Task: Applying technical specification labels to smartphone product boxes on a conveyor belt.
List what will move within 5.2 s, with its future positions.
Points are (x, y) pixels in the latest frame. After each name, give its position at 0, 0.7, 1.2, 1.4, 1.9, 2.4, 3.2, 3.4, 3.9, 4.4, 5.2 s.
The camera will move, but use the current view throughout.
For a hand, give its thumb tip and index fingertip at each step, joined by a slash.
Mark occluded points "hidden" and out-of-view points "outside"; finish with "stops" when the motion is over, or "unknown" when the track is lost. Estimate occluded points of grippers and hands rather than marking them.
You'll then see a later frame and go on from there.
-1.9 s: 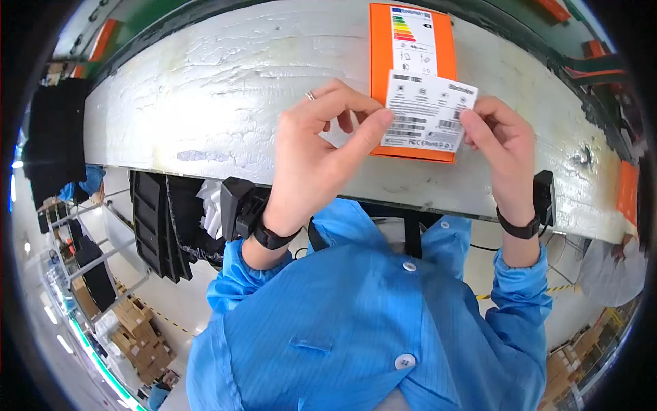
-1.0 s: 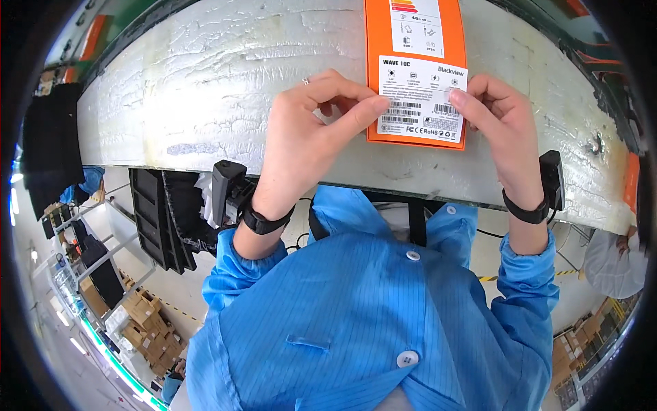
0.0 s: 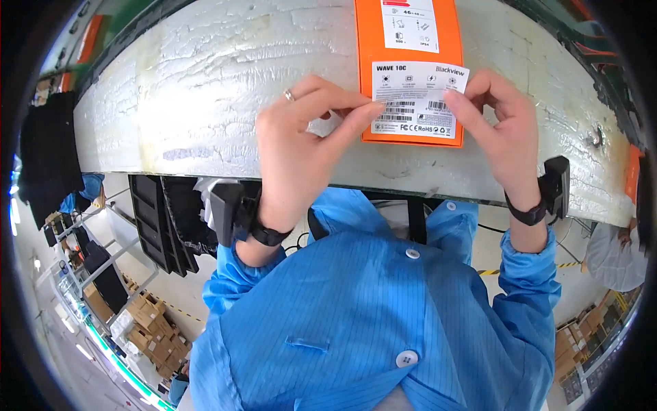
orange smartphone box: (411, 62) (418, 52) (470, 24) outside hidden hidden hidden hidden hidden hidden hidden
orange smartphone box: hidden hidden hidden hidden outside outside (413, 78) stops
white specification label: (417, 100) (451, 98) (514, 65) outside hidden hidden hidden hidden hidden hidden hidden
white specification label: hidden hidden outside outside outside outside (401, 135) (403, 138) (392, 140) (476, 97) (419, 120)
left hand: (372, 113)/(364, 105) (378, 14)/outside (421, 33)/outside outside outside outside (436, 141)/(423, 108) (433, 144)/(421, 106) (425, 132)/(409, 134) (197, 194)/(177, 192) (368, 116)/(362, 119)
right hand: (447, 100)/(455, 107) (353, 139)/(381, 61) (476, 81)/(484, 13) outside outside outside (482, 123)/(468, 119) (480, 137)/(466, 128) (449, 150)/(449, 148) (515, 114)/(514, 118) (455, 124)/(454, 132)

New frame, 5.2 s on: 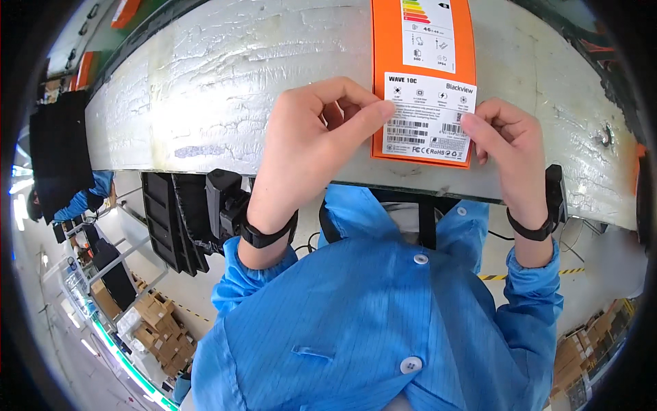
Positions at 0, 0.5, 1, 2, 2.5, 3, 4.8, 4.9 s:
orange smartphone box: (423, 78) (423, 78) (423, 78) (432, 66) (448, 52) outside hidden hidden
orange smartphone box: (126, 11) (126, 11) (126, 11) (126, 11) (126, 11) (126, 11) outside outside
white specification label: (428, 117) (425, 115) (424, 118) (443, 110) (498, 101) hidden hidden hidden
left hand: (377, 112)/(371, 117) (375, 110)/(369, 110) (377, 111)/(369, 111) (359, 122)/(372, 85) (378, 159)/(413, 141) (303, 127)/(299, 109) outside outside
right hand: (463, 120)/(463, 129) (461, 116)/(460, 123) (458, 121)/(460, 125) (370, 167)/(386, 95) (463, 122)/(491, 45) unknown

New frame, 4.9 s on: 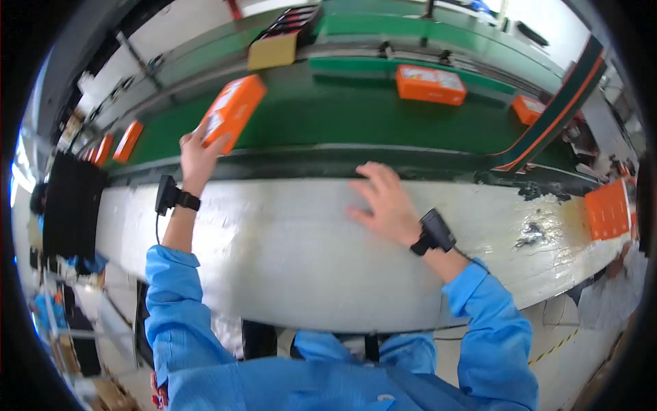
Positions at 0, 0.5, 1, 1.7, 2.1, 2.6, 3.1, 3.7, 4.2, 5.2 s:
orange smartphone box: (232, 113) (343, 255) (345, 272) stops
white specification label: (214, 123) (330, 291) (349, 322) (334, 319) (315, 327) (311, 324) (307, 321) (368, 278) (334, 295) (337, 296)
left hand: (229, 137)/(210, 119) (357, 314)/(319, 280) (365, 309)/(357, 275) (355, 305)/(352, 281) (339, 319)/(345, 289) (334, 311)/(338, 283) (334, 311)/(331, 297) (208, 321)/(193, 317) (322, 289)/(320, 286) (325, 294)/(324, 293)
right hand: (353, 209)/(358, 187) (367, 278)/(376, 284) (388, 292)/(393, 289) (384, 294)/(377, 291) (369, 307)/(361, 307) (363, 297)/(359, 296) (380, 283)/(363, 294) (417, 270)/(418, 275) (384, 284)/(386, 281) (377, 285)/(386, 292)

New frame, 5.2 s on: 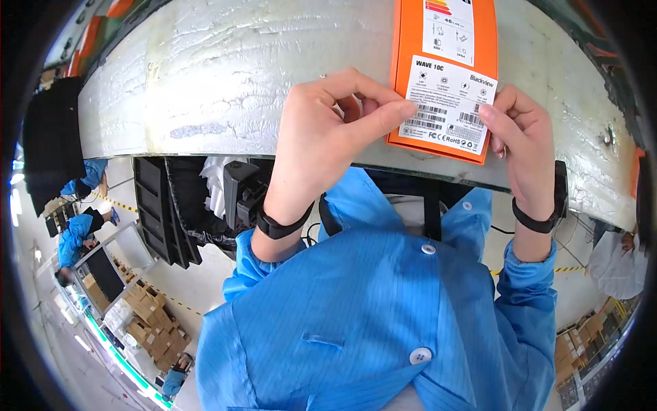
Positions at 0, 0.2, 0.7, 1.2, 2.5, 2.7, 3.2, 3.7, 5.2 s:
white specification label: (449, 105) (449, 105) (453, 108) (453, 112) (473, 98) (468, 105) (455, 110) stops
left hand: (397, 111)/(391, 110) (395, 111)/(390, 108) (393, 110)/(385, 108) (394, 110)/(384, 105) (403, 107)/(398, 97) (397, 105)/(393, 105) (393, 112)/(387, 109) stops
right hand: (482, 108)/(489, 125) (482, 108)/(489, 124) (481, 115)/(491, 129) (484, 126)/(497, 128) (519, 108)/(515, 107) (506, 112)/(503, 115) (487, 116)/(489, 122) stops

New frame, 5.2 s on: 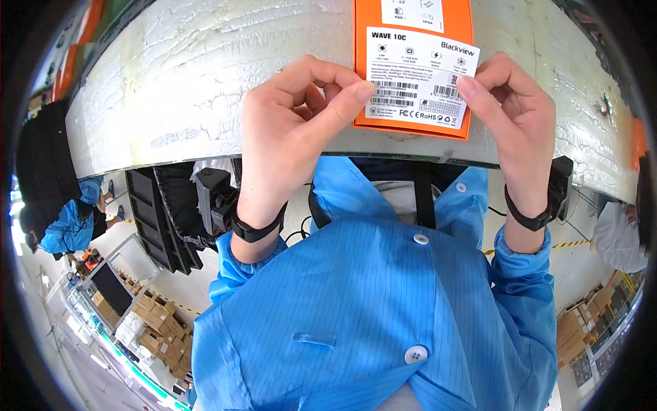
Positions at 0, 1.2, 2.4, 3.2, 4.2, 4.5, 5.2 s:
orange smartphone box: (413, 55) (436, 36) hidden hidden hidden hidden hidden
orange smartphone box: hidden hidden hidden outside (442, 16) stops
white specification label: (419, 79) (465, 87) hidden hidden hidden hidden hidden
white specification label: hidden hidden hidden outside (535, 180) (455, 127) (452, 66)
left hand: (360, 91)/(353, 89) (359, 110)/(369, 60) unknown
right hand: (461, 86)/(469, 91) (449, 129)/(490, 73) unknown

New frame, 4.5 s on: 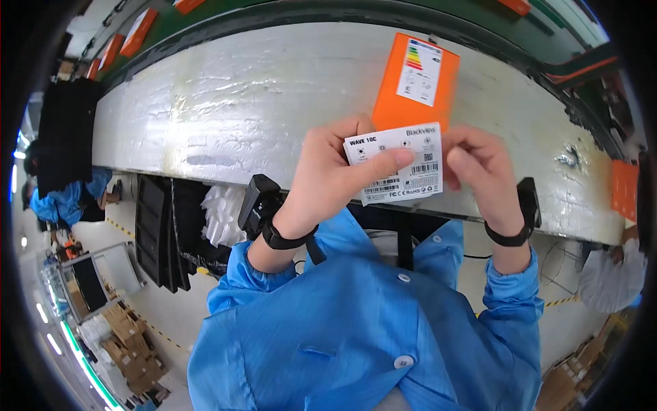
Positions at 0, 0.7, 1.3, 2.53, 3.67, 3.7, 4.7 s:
orange smartphone box: (415, 101) (415, 101) (415, 101) (415, 101) (440, 83) (441, 75) outside
orange smartphone box: (188, 4) (188, 4) (188, 4) (188, 4) (188, 4) outside (365, 47)
white specification label: (396, 163) (407, 138) (436, 125) (448, 124) (454, 93) (463, 87) outside
white specification label: (164, 4) (164, 4) (164, 4) (164, 4) (164, 4) outside (363, 94)
left hand: (407, 160)/(393, 159) (239, 177)/(224, 168) (389, 131)/(385, 132) (389, 138)/(383, 134) outside outside (374, 107)/(343, 46)
right hand: (439, 153)/(427, 153) (442, 172)/(449, 138) (459, 138)/(457, 143) (448, 137)/(451, 147) (415, 132)/(442, 64) (429, 123)/(453, 59) (378, 64)/(397, 71)

